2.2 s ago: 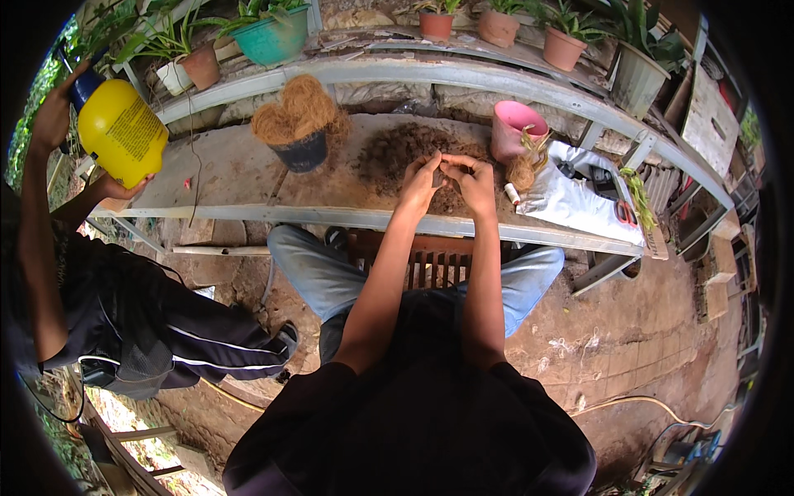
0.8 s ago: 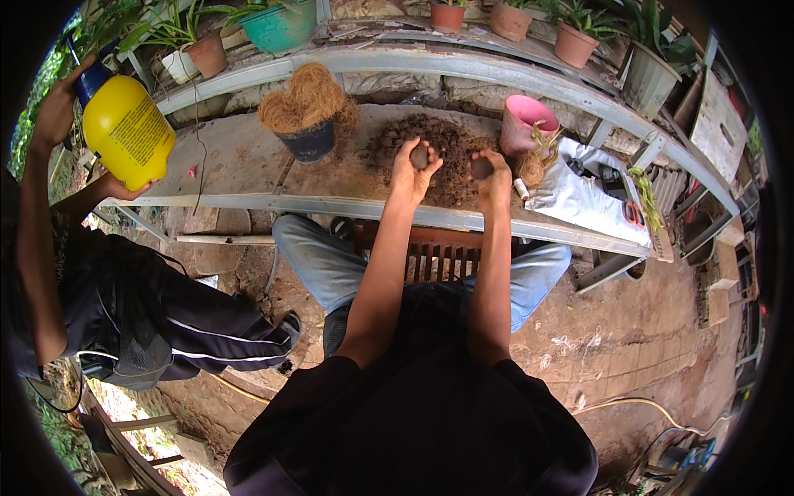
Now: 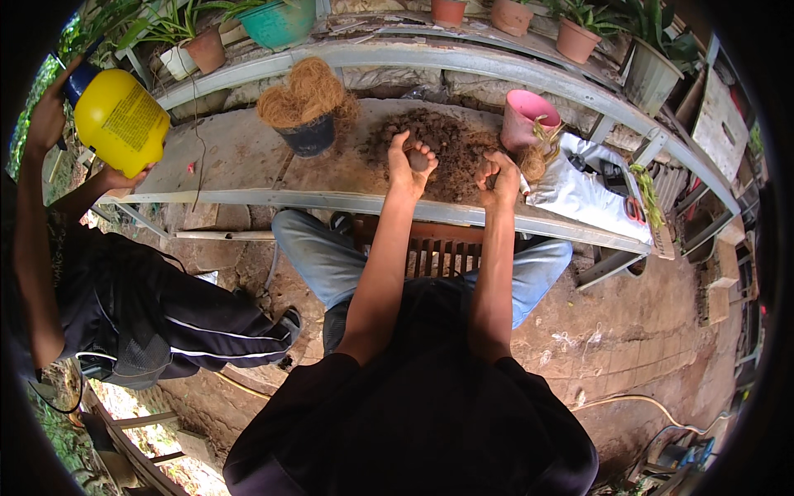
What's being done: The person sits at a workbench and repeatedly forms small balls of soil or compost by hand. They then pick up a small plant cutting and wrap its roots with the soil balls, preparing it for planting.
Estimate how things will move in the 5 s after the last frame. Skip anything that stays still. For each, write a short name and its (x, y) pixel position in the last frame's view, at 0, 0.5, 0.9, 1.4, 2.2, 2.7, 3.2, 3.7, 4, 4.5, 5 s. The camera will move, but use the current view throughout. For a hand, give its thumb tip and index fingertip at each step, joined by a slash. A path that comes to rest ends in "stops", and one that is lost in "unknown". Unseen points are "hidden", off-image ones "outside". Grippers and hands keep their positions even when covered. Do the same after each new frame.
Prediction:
dark brown soil ball: (418, 160) (411, 150) (405, 161) (417, 155) (441, 147) hidden hidden hidden (418, 149) (423, 158) (409, 149)
dark brown soil ball: (491, 179) (498, 158) (498, 165) (485, 173) (463, 155) (477, 154) (475, 157) (475, 156) (486, 169) (488, 170) (499, 161)
left hand: (407, 130)/(414, 145) (392, 127)/(413, 139) (388, 129)/(399, 152) (411, 133)/(421, 141) (426, 125)/(451, 119) (445, 128)/(456, 127) (455, 137)/(460, 130) (444, 133)/(454, 129) (414, 124)/(427, 136) (420, 127)/(423, 145) (397, 126)/(409, 138)
right hand: (492, 151)/(494, 162) (506, 144)/(500, 144) (511, 141)/(502, 151) (479, 146)/(478, 153) (432, 165)/(443, 133) (442, 158)/(458, 126) (445, 162)/(455, 136) (448, 150)/(451, 136) (485, 132)/(478, 155) (494, 142)/(491, 153) (517, 140)/(506, 144)

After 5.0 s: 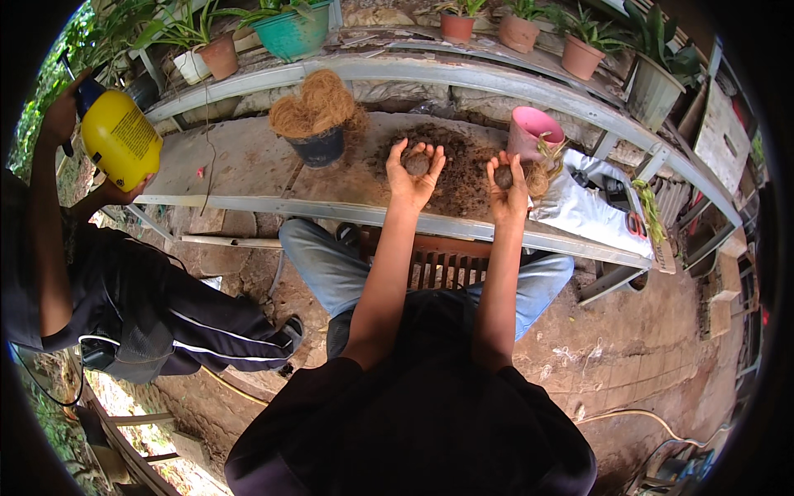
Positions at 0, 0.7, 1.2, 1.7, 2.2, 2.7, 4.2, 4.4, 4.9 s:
dark brown soil ball: (504, 176) (502, 163) (509, 185) (505, 162) (511, 182) (516, 167) (522, 195) stops
left hand: (405, 140)/(417, 152) (414, 139)/(422, 150) (405, 136)/(408, 162) (411, 136)/(422, 144) (407, 134)/(404, 162) (411, 134)/(423, 143) (400, 144)/(404, 159) stops
right hand: (521, 156)/(510, 160) (516, 148)/(508, 150) (523, 156)/(516, 168) (522, 149)/(514, 152) (532, 159)/(520, 168) (536, 155)/(528, 157) (540, 168)/(534, 188) (535, 164)/(531, 177) (542, 170)/(532, 183)

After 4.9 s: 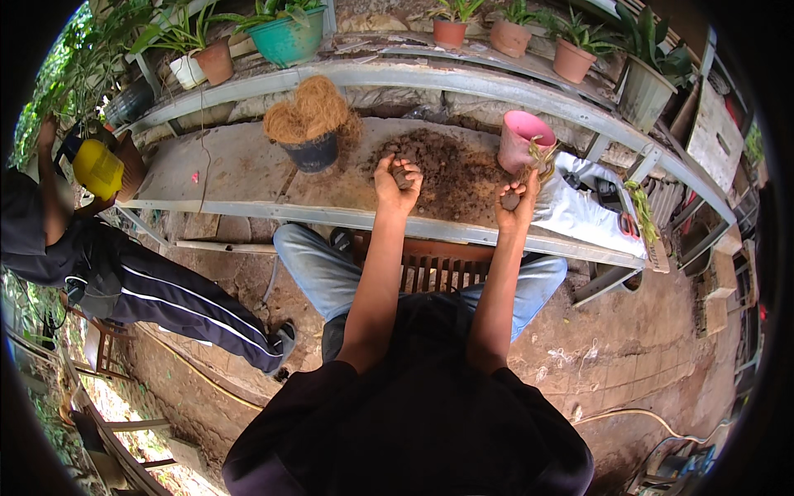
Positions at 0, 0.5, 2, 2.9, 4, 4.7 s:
dark brown soil ball: (402, 177) (403, 168) (404, 180) (402, 177) (409, 161) (397, 172)
dark brown soil ball: (510, 200) (511, 189) (520, 203) (512, 203) (517, 179) (517, 199)
left hand: (390, 157)/(393, 165) (390, 155)/(398, 156) (393, 147)/(396, 168) (392, 150)/(395, 166) (397, 143)/(409, 152) (387, 153)/(396, 161)

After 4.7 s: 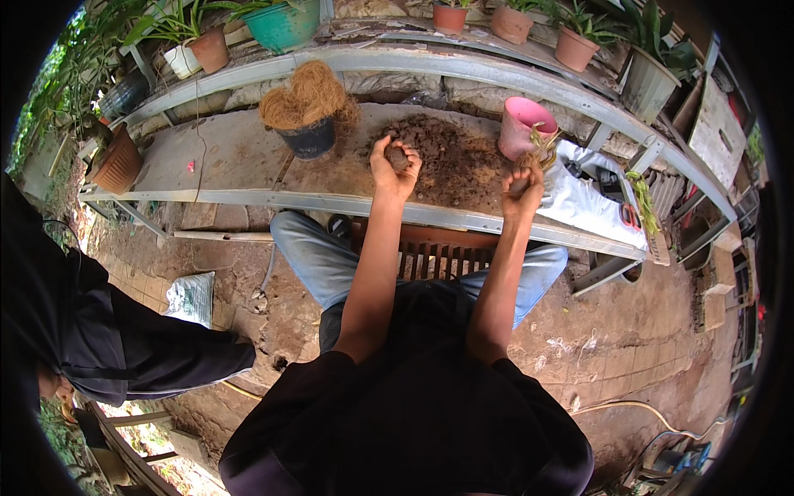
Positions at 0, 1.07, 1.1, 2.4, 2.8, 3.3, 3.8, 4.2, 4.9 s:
dark brown soil ball: (396, 157) (400, 152) (402, 148) (395, 161) (395, 161) (399, 162) (411, 158) (413, 153) (402, 162)
dark brown soil ball: (519, 186) (520, 174) (519, 168) (525, 192) (527, 170) (531, 194) (520, 181) stops
left hand: (386, 138)/(394, 146) (397, 133)/(398, 144) (396, 131)/(399, 141) (388, 142)/(392, 147) (386, 142)/(391, 148) (388, 136)/(395, 151) (407, 130)/(412, 143) (410, 132)/(413, 141) (396, 137)/(400, 148)
right hand: (535, 163)/(530, 171) (536, 159)/(532, 170) (537, 155)/(531, 164) (537, 170)/(536, 179) (543, 160)/(536, 160) (548, 172)/(542, 187) (538, 160)/(531, 164) (527, 155)/(523, 159) (533, 157)/(528, 156)

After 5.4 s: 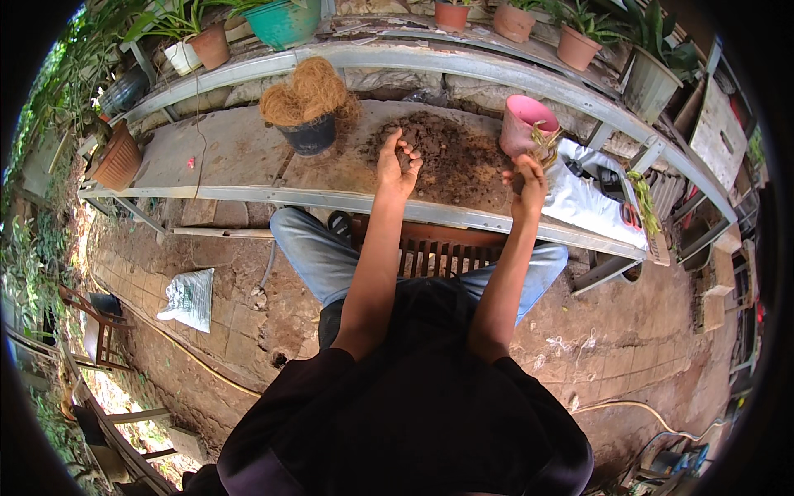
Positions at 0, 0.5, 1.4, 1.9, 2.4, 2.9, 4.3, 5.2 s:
dark brown soil ball: (403, 159) (405, 160) (426, 160) (438, 157) (439, 157) (422, 154) (407, 144) (401, 151)
dark brown soil ball: (517, 181) (507, 180) (487, 177) (476, 160) (476, 154) (479, 167) (497, 171) (503, 174)
left hand: (397, 132)/(399, 144) (400, 136)/(404, 147) (423, 135)/(433, 144) (440, 138)/(444, 139) (443, 136)/(447, 142) (425, 130)/(425, 131) (403, 128)/(407, 132) (388, 125)/(399, 138)
right hand: (524, 160)/(519, 161) (477, 179)/(483, 174) (479, 155)/(478, 151) (450, 153)/(452, 151) (451, 145)/(455, 145) (485, 135)/(478, 148) (508, 142)/(496, 152) (516, 144)/(502, 155)

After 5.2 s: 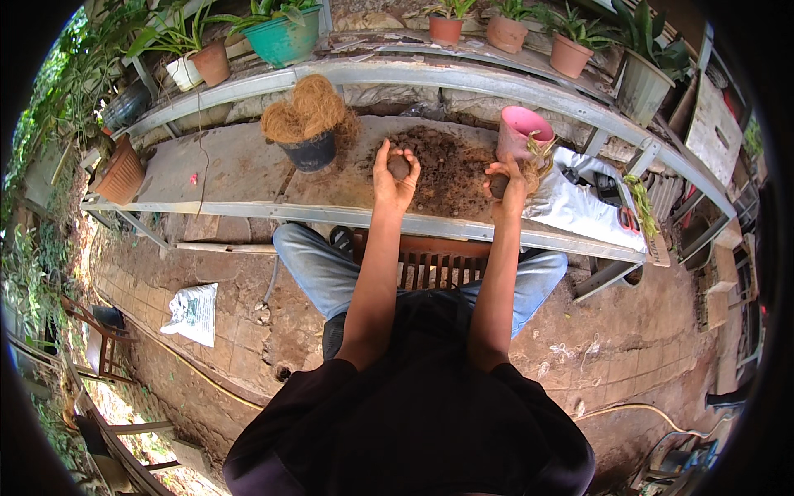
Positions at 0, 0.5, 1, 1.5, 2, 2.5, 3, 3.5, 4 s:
dark brown soil ball: (398, 166) (401, 174) (401, 171) (402, 172) (422, 176) (435, 171) (438, 171) stops
dark brown soil ball: (499, 185) (501, 194) (496, 182) (489, 184) (483, 186) (475, 188) stops
left hand: (384, 142)/(396, 154) (396, 145)/(396, 161) (394, 147)/(398, 148) (397, 150)/(401, 159) (430, 151)/(433, 157) (461, 167)/(458, 164) (464, 167)/(462, 162) (470, 175)/(471, 168) (472, 176)/(453, 166)
right hand: (510, 155)/(496, 166) (506, 163)/(503, 182) (504, 161)/(500, 169) (466, 188)/(470, 182) (478, 164)/(475, 162) (467, 165)/(465, 164) (472, 161)/(469, 163) (489, 152)/(471, 157) (488, 151)/(472, 168)

